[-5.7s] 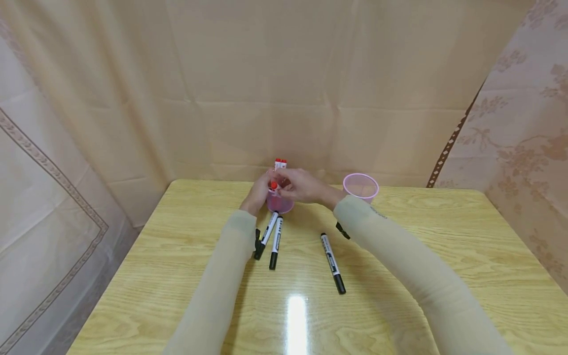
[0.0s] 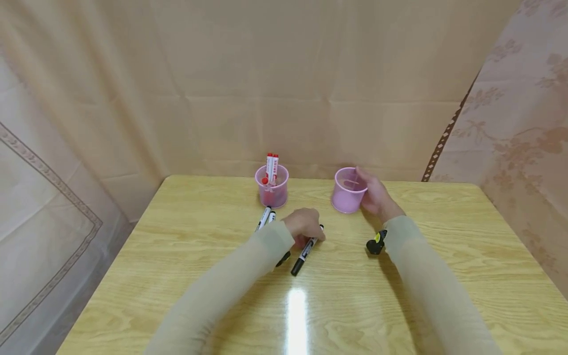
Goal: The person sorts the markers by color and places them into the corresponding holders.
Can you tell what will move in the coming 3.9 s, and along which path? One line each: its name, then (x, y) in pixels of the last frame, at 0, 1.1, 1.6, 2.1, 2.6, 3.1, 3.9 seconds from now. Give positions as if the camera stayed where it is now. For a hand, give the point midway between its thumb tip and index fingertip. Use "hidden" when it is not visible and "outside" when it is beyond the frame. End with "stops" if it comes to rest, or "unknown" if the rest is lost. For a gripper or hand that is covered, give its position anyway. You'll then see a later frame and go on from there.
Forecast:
black-capped white marker: (307, 250) (327, 229) (332, 222) (334, 217) (335, 200) (341, 184) (347, 170)
left hand: (319, 235) (337, 212) (341, 207) (342, 203) (343, 184) (346, 166) (349, 151)

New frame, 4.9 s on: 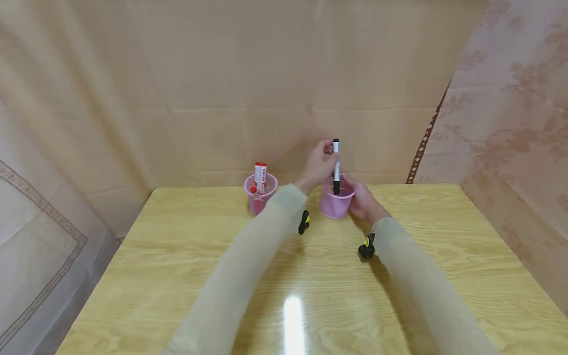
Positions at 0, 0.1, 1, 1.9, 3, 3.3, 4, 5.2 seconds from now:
black-capped white marker: (336, 167) (336, 168) (338, 175) (337, 183) stops
left hand: (338, 147) (338, 149) (340, 156) (338, 164) (340, 169) (340, 169) (336, 167) (284, 214)

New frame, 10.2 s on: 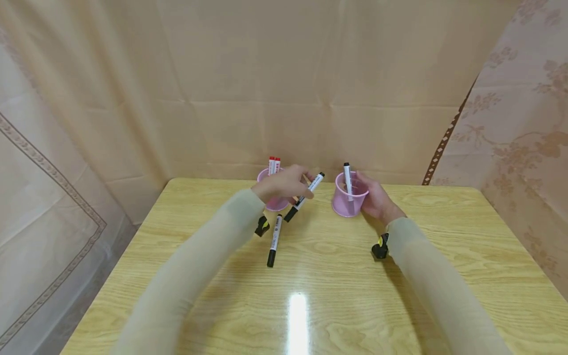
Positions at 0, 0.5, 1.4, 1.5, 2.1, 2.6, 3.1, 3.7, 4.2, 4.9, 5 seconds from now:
black-capped white marker: (304, 196) (326, 171) (341, 160) (340, 160) (342, 165) (345, 172) (345, 178) (345, 183) stops
left hand: (315, 189) (332, 159) (341, 146) (342, 146) (341, 148) (345, 153) (345, 163) (347, 170) (347, 175) stops

